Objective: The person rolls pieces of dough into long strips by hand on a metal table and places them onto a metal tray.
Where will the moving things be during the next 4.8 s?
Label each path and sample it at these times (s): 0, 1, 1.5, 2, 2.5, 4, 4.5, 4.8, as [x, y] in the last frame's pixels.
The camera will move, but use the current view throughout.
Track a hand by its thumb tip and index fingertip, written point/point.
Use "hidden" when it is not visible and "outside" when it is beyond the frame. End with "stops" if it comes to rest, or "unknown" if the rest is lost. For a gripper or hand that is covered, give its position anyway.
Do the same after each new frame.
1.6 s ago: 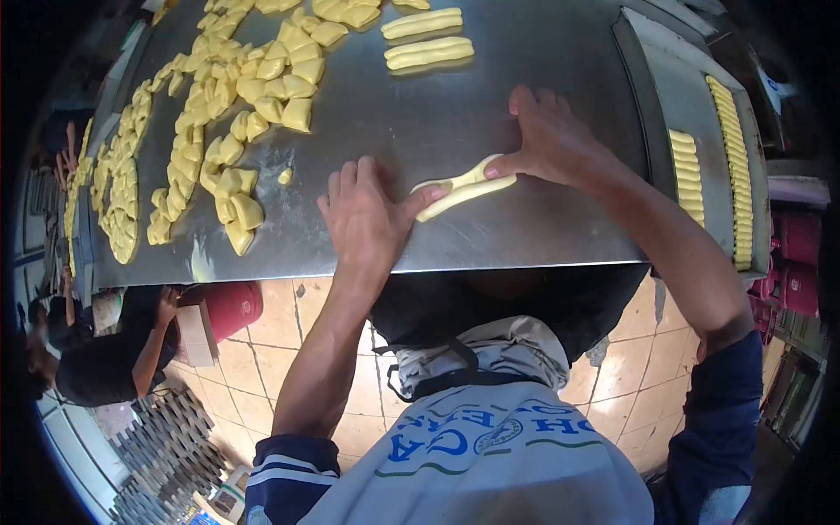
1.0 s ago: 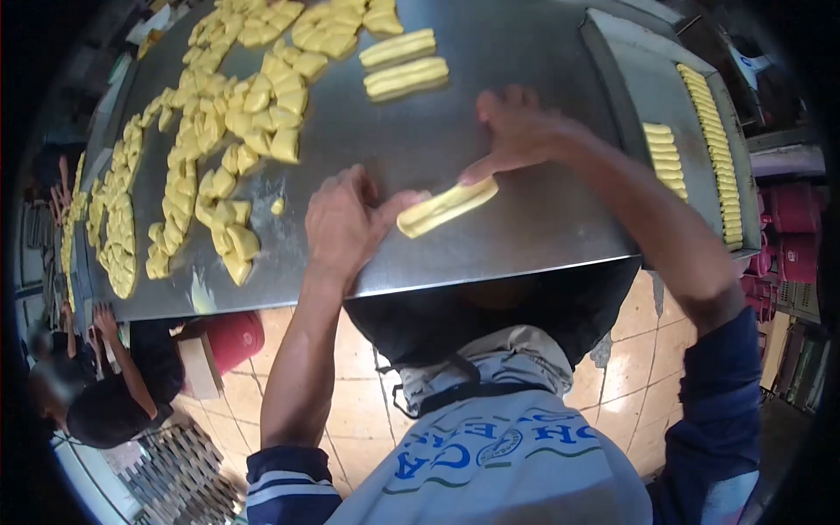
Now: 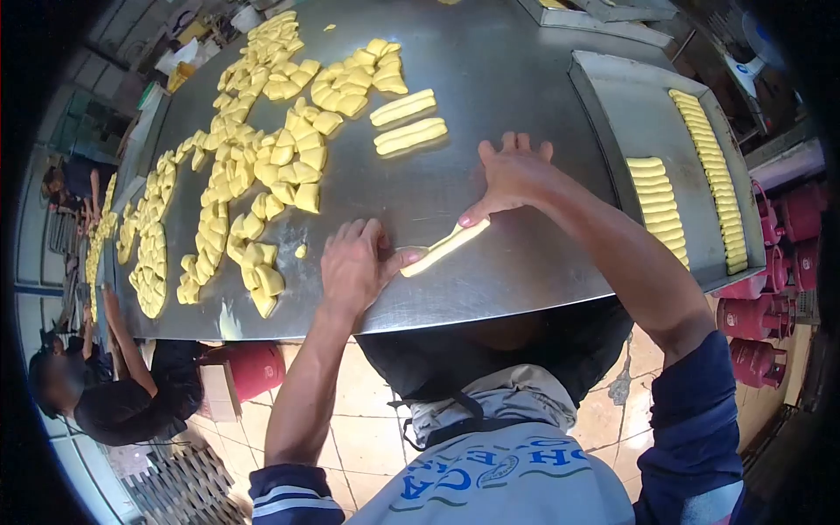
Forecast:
yellow dough piece: [445, 248] [435, 235] [382, 203] [394, 198] stops
yellow dough piece: [307, 198] [307, 198] [307, 198] [298, 214] [433, 210] [456, 271] stops
left hand: [415, 258]/[376, 250] [404, 249]/[382, 234] [357, 222]/[346, 213] [290, 252]/[298, 240] [383, 202]/[407, 179] [439, 278]/[399, 253] [434, 273]/[391, 260] [426, 281]/[385, 266]
right hand: [472, 229]/[493, 161] [456, 204]/[471, 180] [413, 178]/[397, 165] [307, 218]/[296, 214] [443, 206]/[433, 192] [477, 256]/[495, 185] [474, 257]/[498, 184] [493, 273]/[502, 209]

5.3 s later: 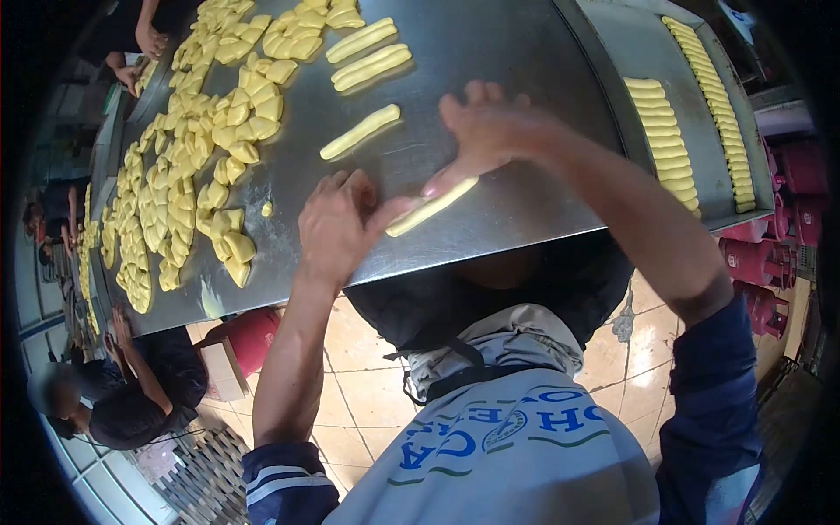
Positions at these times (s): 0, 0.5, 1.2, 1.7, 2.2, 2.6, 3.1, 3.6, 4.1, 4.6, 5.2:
yellow dough piece: [360, 133] [360, 133] [360, 133] [395, 168] [411, 176] [410, 183] [364, 81] [335, 110] stops
yellow dough piece: [432, 206] [427, 205] [415, 191] [415, 191] [421, 187] [417, 194] [369, 92] [340, 120] stops
yellow dough piece: [234, 168] [234, 168] [234, 168] [234, 168] [234, 168] [234, 168] [234, 168] [233, 168] [262, 169] [336, 163] [318, 197]
left hand: [410, 211]/[363, 203] [419, 197]/[368, 192] [365, 188]/[339, 170] [363, 205]/[357, 183] [403, 212]/[382, 175] [386, 225]/[373, 200] [366, 227]/[336, 190] [343, 224]/[332, 210] [298, 215]/[290, 201] [307, 175]/[312, 144] [285, 202]/[289, 180]
right hand: [444, 192]/[460, 119] [435, 188]/[454, 120] [446, 145]/[462, 107] [444, 138]/[430, 128] [457, 156]/[433, 138] [441, 177]/[429, 162] [326, 61]/[333, 55] [231, 176]/[226, 157] [250, 186]/[247, 164] [338, 159]/[336, 143] [306, 171]/[308, 168]

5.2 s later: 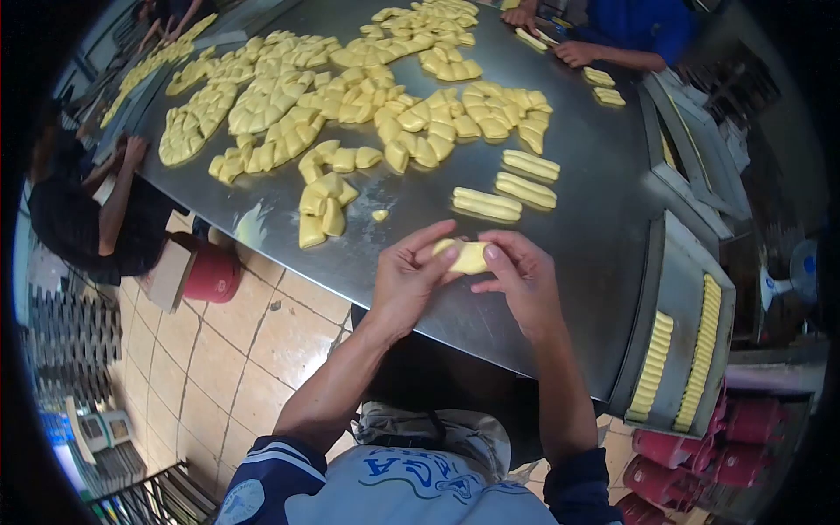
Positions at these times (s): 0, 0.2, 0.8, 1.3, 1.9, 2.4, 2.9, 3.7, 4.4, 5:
yellow dough piece: [463, 257] [367, 219] [433, 235] [509, 267] [568, 304] [512, 310] [511, 311] [524, 308] [517, 308] [516, 303]
left hand: [449, 243]/[451, 226] [335, 208]/[360, 199] [416, 225]/[429, 218] [505, 264]/[503, 236] [562, 306]/[560, 288] [487, 303]/[470, 269] [491, 306]/[461, 273] [517, 315]/[487, 281] [493, 301]/[474, 277] [501, 295]/[471, 271]
right hand: [488, 243]/[480, 237] [420, 223]/[421, 212] [442, 238]/[449, 218] [516, 271]/[522, 245] [565, 306]/[571, 281] [527, 316]/[566, 265] [530, 310]/[567, 266] [543, 318]/[563, 268] [532, 300]/[562, 264] [523, 300]/[547, 257]

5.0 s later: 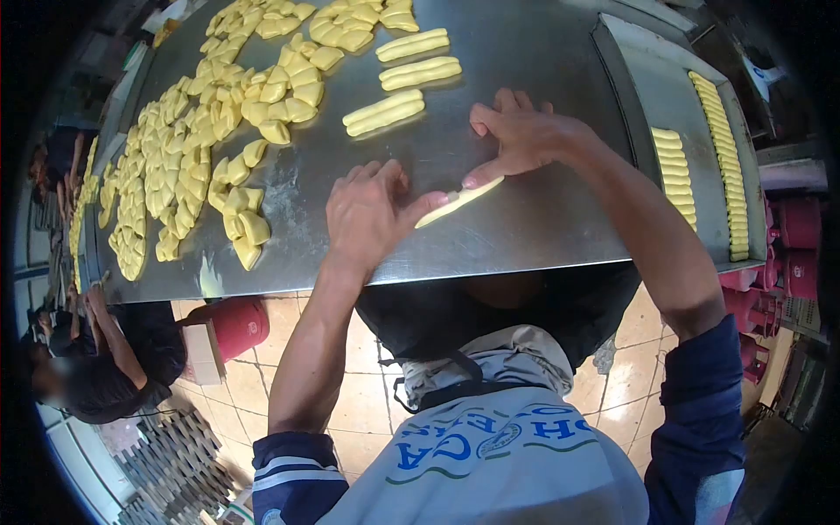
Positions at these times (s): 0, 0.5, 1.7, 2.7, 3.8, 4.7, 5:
yellow dough piece: [459, 201] [449, 189] [381, 165] stops
yellow dough piece: [327, 58] [327, 58] [322, 58] [464, 143] [439, 191] [325, 218] [323, 221]
left hand: [442, 199]/[396, 193] [419, 192]/[391, 181] [332, 178]/[326, 171] [432, 137]/[426, 111] [457, 206]/[438, 179] [331, 208]/[317, 212] [323, 209]/[314, 217]
right hand: [474, 190]/[483, 127] [478, 160]/[495, 127] [323, 58]/[315, 54] [483, 142]/[468, 123] [448, 189]/[453, 205] [234, 127]/[240, 113] [243, 151]/[234, 143]

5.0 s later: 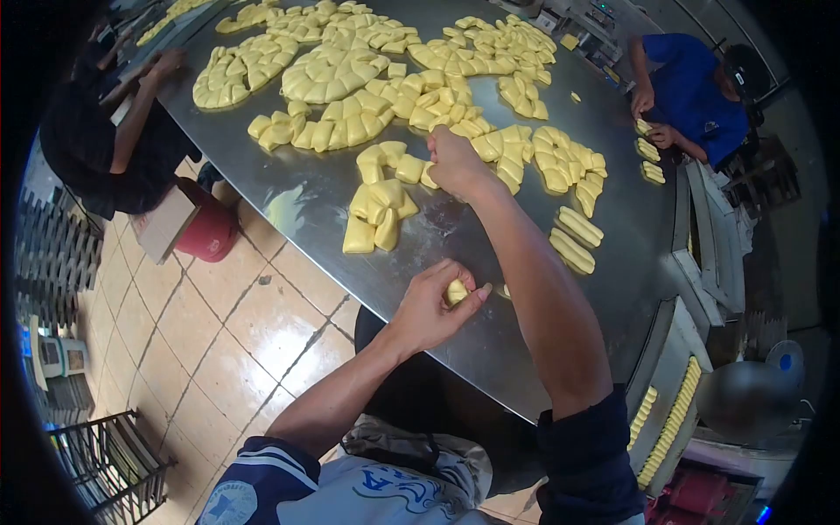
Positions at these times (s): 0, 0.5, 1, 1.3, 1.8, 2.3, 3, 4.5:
yellow dough piece: [455, 291] [460, 296] [469, 286] [528, 306] [583, 354] [569, 358] [579, 377] [527, 371]
yellow dough chunk: [430, 176] [452, 226] stops
left hand: [483, 296]/[466, 290] [486, 299]/[470, 297] [481, 297]/[476, 272] [522, 311]/[525, 271] [581, 352]/[580, 320] [569, 352]/[567, 337] [575, 377]/[571, 361] [516, 347]/[497, 315]
right hand: [433, 163]/[433, 150] [465, 214]/[476, 198] [470, 221]/[477, 209] [529, 317]/[531, 301] [588, 356]/[585, 338] [576, 363]/[583, 346] [582, 381]/[586, 360] [545, 375]/[574, 359]

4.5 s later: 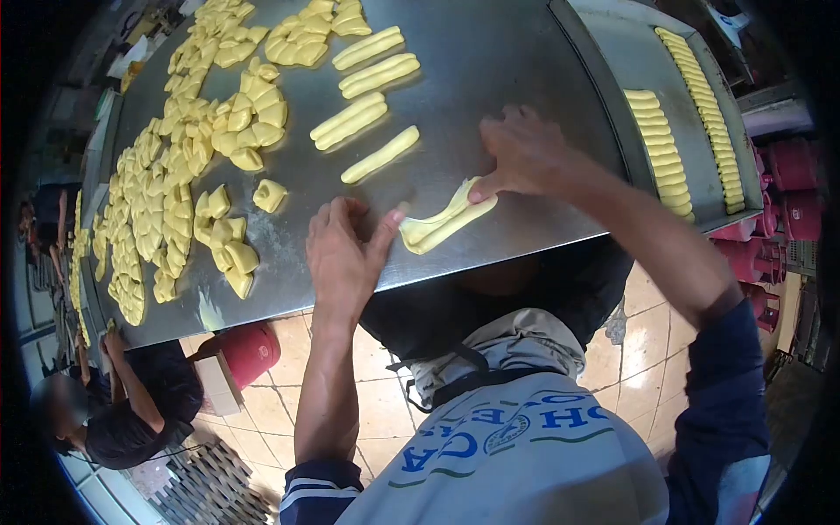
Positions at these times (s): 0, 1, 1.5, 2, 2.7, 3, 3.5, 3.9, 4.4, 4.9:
left hand: [400, 216]/[357, 212] [431, 237]/[380, 216] [414, 218]/[373, 221] [415, 214]/[375, 217] [435, 213]/[377, 205] [436, 212]/[376, 204] [432, 213]/[376, 207] [428, 212]/[377, 209] [424, 211]/[373, 204] [406, 197]/[373, 201]
right hand: [478, 200]/[496, 151] [480, 213]/[484, 140] [499, 164]/[499, 159] [488, 190]/[495, 127] [495, 186]/[499, 123] [473, 186]/[484, 124] [468, 183]/[479, 118] [458, 198]/[458, 116] [472, 179]/[483, 114] [489, 154]/[497, 162]

